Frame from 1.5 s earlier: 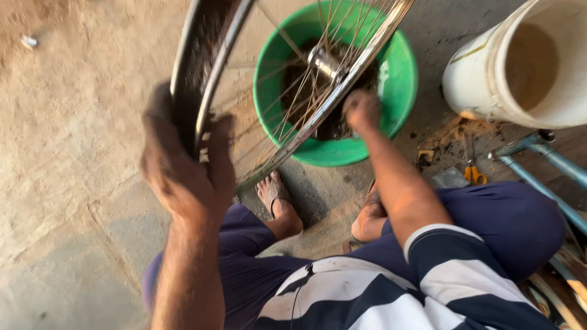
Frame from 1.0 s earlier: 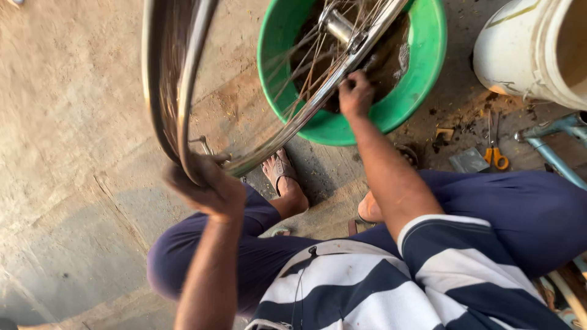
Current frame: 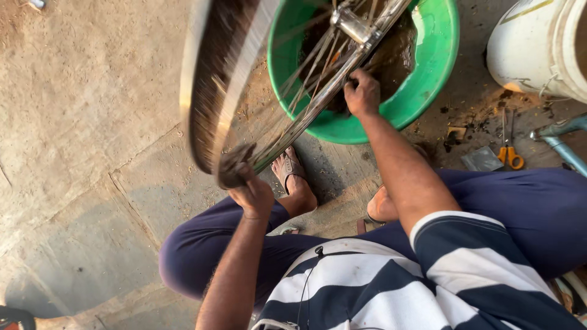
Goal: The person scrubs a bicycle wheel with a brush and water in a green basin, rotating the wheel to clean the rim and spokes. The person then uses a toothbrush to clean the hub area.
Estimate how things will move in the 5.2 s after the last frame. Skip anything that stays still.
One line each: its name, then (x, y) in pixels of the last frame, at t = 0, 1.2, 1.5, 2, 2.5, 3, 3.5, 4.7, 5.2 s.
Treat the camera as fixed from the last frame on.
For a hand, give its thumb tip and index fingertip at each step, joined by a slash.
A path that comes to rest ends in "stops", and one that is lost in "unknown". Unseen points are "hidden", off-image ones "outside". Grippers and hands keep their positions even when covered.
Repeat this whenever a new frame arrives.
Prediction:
spoked metal bicycle wheel: (350, 26) (345, 43) (340, 49) (333, 47) (362, 25) (216, 161) (246, 92) (345, 164) (344, 92)
dark wire scrubber: (353, 82) (378, 81) (408, 20) (383, 62) (372, 67) hidden hidden (384, 99) (375, 93)
left hand: (241, 162)/(240, 149) (240, 162)/(170, 133) (176, 136)/(147, 116) (244, 146)/(173, 128) (209, 152)/(205, 145) (89, 232)/(19, 221) (38, 40)/outside (280, 186)/(221, 162) (207, 124)/(100, 82)
right hand: (349, 81)/(352, 75) (378, 94)/(373, 77) (406, 26)/(408, 16) (370, 89)/(371, 77) (365, 66)/(371, 60) (281, 158)/(277, 153) (362, 135)/(360, 133) (388, 110)/(385, 93) (379, 96)/(374, 91)

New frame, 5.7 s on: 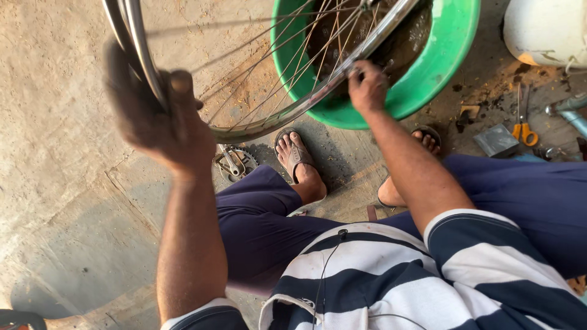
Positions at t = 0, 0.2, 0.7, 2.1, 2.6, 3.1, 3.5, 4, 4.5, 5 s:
spoked metal bicycle wheel: (339, 14) (358, 15) (368, 0) (350, 17) (350, 23) (355, 23) (342, 27) (360, 11) (344, 17) (369, 14)
dark wire scrubber: (359, 74) (370, 70) (415, 9) (392, 47) (407, 26) (399, 62) (401, 33) (390, 55) (401, 14) (402, 46)
left hand: (182, 85)/(122, 55) (222, 114)/(180, 93) (167, 87)/(143, 73) (217, 98)/(164, 78) (189, 122)/(181, 111) (216, 100)/(145, 84) (165, 116)/(147, 105) (220, 125)/(168, 101) (152, 105)/(129, 86) (205, 121)/(161, 90)
right hand: (352, 71)/(354, 66) (366, 80)/(366, 70) (414, 13)/outside (386, 81)/(383, 66) (405, 44)/(411, 14) (387, 88)/(385, 72) (394, 45)/(399, 27) (378, 81)/(381, 69) (405, 27)/(401, 7) (393, 81)/(389, 58)

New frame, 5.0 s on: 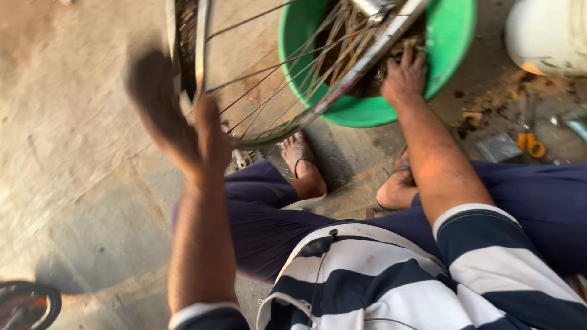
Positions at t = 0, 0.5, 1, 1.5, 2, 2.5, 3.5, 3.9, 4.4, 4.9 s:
spoked metal bicycle wheel: (365, 9) outside (350, 20) (337, 17) (318, 33) (305, 23) (292, 95) (290, 81) (272, 95) (279, 99)
dark wire scrubber: (404, 50) (419, 7) (389, 72) (369, 59) (383, 79) (362, 59) outside outside outside outside
left hand: (205, 103)/(166, 71) (183, 115)/(181, 114) (225, 104)/(171, 82) (202, 129)/(197, 119) (175, 41)/(160, 33) (190, 115)/(191, 105) (178, 62)/(152, 57) (189, 52)/(169, 52) (201, 74)/(172, 64) (217, 74)/(190, 68)
right hand: (394, 84)/(391, 61) (413, 40)/(415, 9) (378, 86)/(378, 72) (372, 78)/(369, 54) (393, 91)/(380, 84) (360, 73)/(356, 55) outside outside (416, 4)/outside outside

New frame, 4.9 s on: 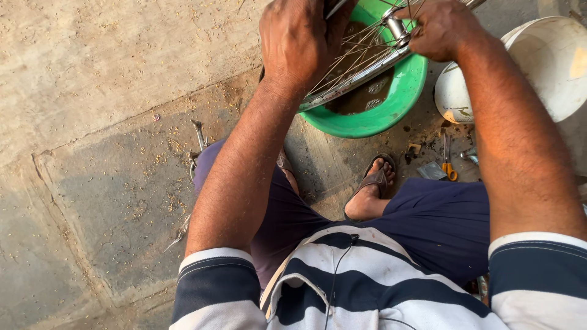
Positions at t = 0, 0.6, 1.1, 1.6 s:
left hand: (352, 4)/outside (353, 13)/outside (352, 10)/outside (358, 22)/(343, 3)
right hand: (417, 43)/(403, 21) (412, 46)/(405, 27) (409, 47)/(406, 36) (411, 52)/(397, 37)

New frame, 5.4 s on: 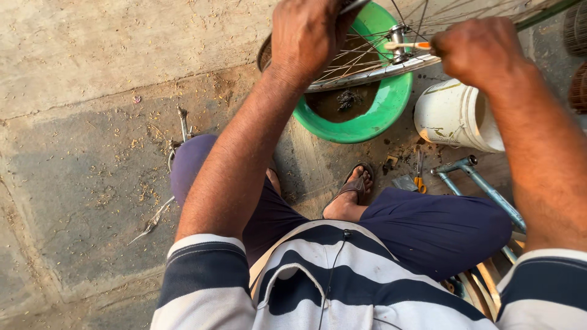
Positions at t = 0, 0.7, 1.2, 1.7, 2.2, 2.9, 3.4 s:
spoked metal bicycle wheel: (397, 44) (408, 43) (407, 45) (417, 46) (420, 42) (424, 38) (432, 41)
white and orange toothbrush: (417, 46) (447, 31) (423, 47) (431, 46) (451, 22) (512, 61) (454, 49)
left hand: (355, 7)/outside (360, 4)/outside (362, 8)/outside (364, 9)/outside (368, 6)/outside stops
right hand: (457, 36)/(447, 40) (476, 26)/(478, 39) (449, 35)/(446, 38) (447, 36)/(450, 41) (448, 29)/(448, 28) (520, 68)/(522, 61) (466, 45)/(464, 44)

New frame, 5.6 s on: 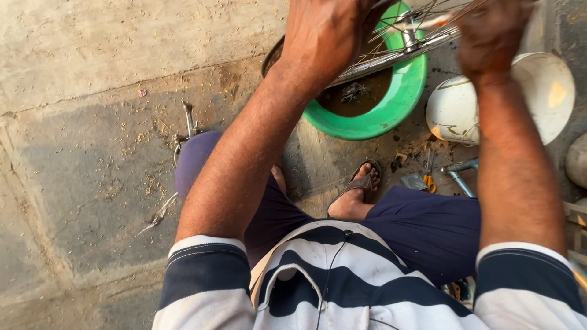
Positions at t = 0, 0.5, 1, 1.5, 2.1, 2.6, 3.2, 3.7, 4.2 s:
spoked metal bicycle wheel: hidden (428, 27) (445, 23) (417, 18) (420, 20) (413, 20) (423, 16) (418, 14) (414, 13)
white and orange toothbrush: (435, 22) (441, 22) (378, 120) (397, 55) (384, 74) (370, 72) (375, 57) (406, 52) (404, 44)
right hand: (462, 12)/(457, 22) (474, 27)/(466, 33) (384, 121)/(383, 120) (389, 83)/(400, 65) (372, 91)/(380, 77) (369, 84)/(379, 65) (366, 72)/(373, 57) (411, 60)/(408, 56) (407, 42)/(404, 39)

